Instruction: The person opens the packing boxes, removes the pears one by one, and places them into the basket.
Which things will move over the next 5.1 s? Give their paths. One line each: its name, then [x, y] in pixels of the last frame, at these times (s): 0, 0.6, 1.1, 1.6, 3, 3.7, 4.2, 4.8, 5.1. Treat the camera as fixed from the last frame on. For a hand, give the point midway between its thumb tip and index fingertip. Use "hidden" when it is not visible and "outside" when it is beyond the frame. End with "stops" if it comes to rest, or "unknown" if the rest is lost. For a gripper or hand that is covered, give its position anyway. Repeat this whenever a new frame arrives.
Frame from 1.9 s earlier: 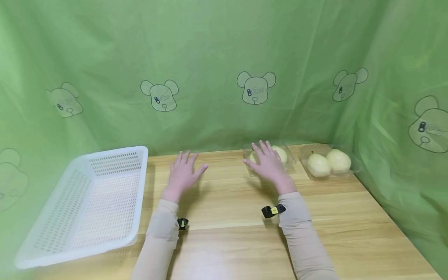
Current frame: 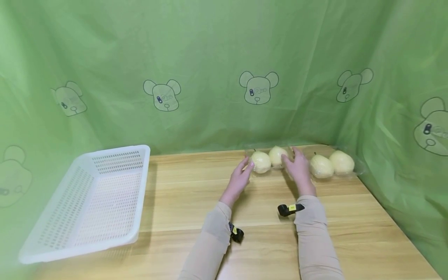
clear plastic clamshell box: [270, 159] [265, 160] [253, 162] [241, 165] [223, 173] stops
pale yellow pear: [260, 163] [255, 163] [244, 165] [232, 168] [212, 178] stops
left hand: [261, 159] [253, 159] [242, 158] [230, 159] [212, 170] stops
right hand: [299, 149] [292, 151] [280, 153] [268, 157] [250, 168] [235, 167] [220, 181] [224, 191] [224, 188]

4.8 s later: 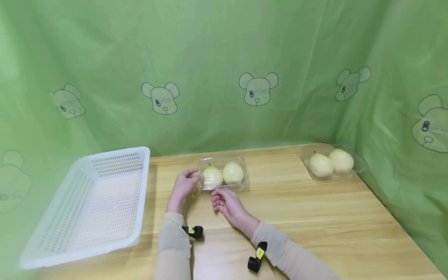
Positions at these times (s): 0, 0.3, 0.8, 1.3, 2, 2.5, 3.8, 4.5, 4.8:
right hand: [224, 191] [224, 188] [226, 189] [226, 189] [226, 190] [225, 191] [230, 190] [239, 187] [239, 187]

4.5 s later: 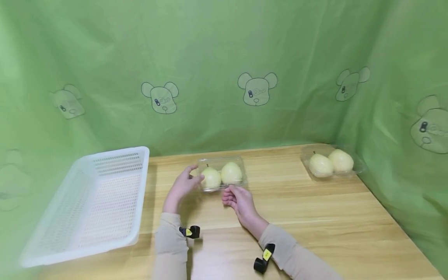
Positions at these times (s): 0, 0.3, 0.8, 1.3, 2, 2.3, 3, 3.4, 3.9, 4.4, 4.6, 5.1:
left hand: [212, 170] [214, 175] [216, 174] [222, 176] [226, 166] [226, 159] [214, 156] [208, 152] stops
right hand: [238, 187] [238, 187] [238, 188] [238, 188] [238, 189] [238, 189] [246, 184] [250, 182] [252, 179] [252, 174] stops

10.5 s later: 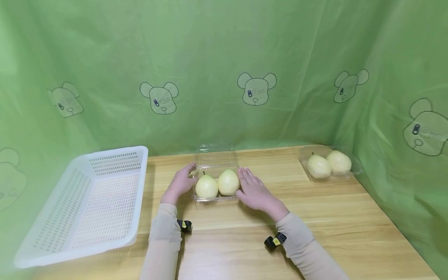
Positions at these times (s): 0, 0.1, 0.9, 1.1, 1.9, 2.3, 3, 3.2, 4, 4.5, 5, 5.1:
pale yellow pear: [206, 187] [206, 187] [206, 187] [206, 187] [206, 187] [208, 187] [209, 187] [209, 186] [208, 184] [207, 180] [203, 172] [201, 169]
left hand: [208, 169] [208, 169] [209, 169] [208, 167] [221, 177] [225, 181] [230, 186] [230, 186] [229, 181] [227, 174] [222, 166] [221, 165]

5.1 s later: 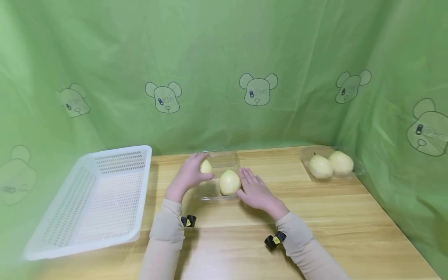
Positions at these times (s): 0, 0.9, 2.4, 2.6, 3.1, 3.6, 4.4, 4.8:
pale yellow pear: [204, 168] [181, 149] [137, 149] [138, 151] [135, 155] [136, 159] [136, 168] [136, 171]
left hand: [223, 164] [200, 145] [156, 144] [155, 145] [153, 151] [153, 156] [154, 162] [155, 166]

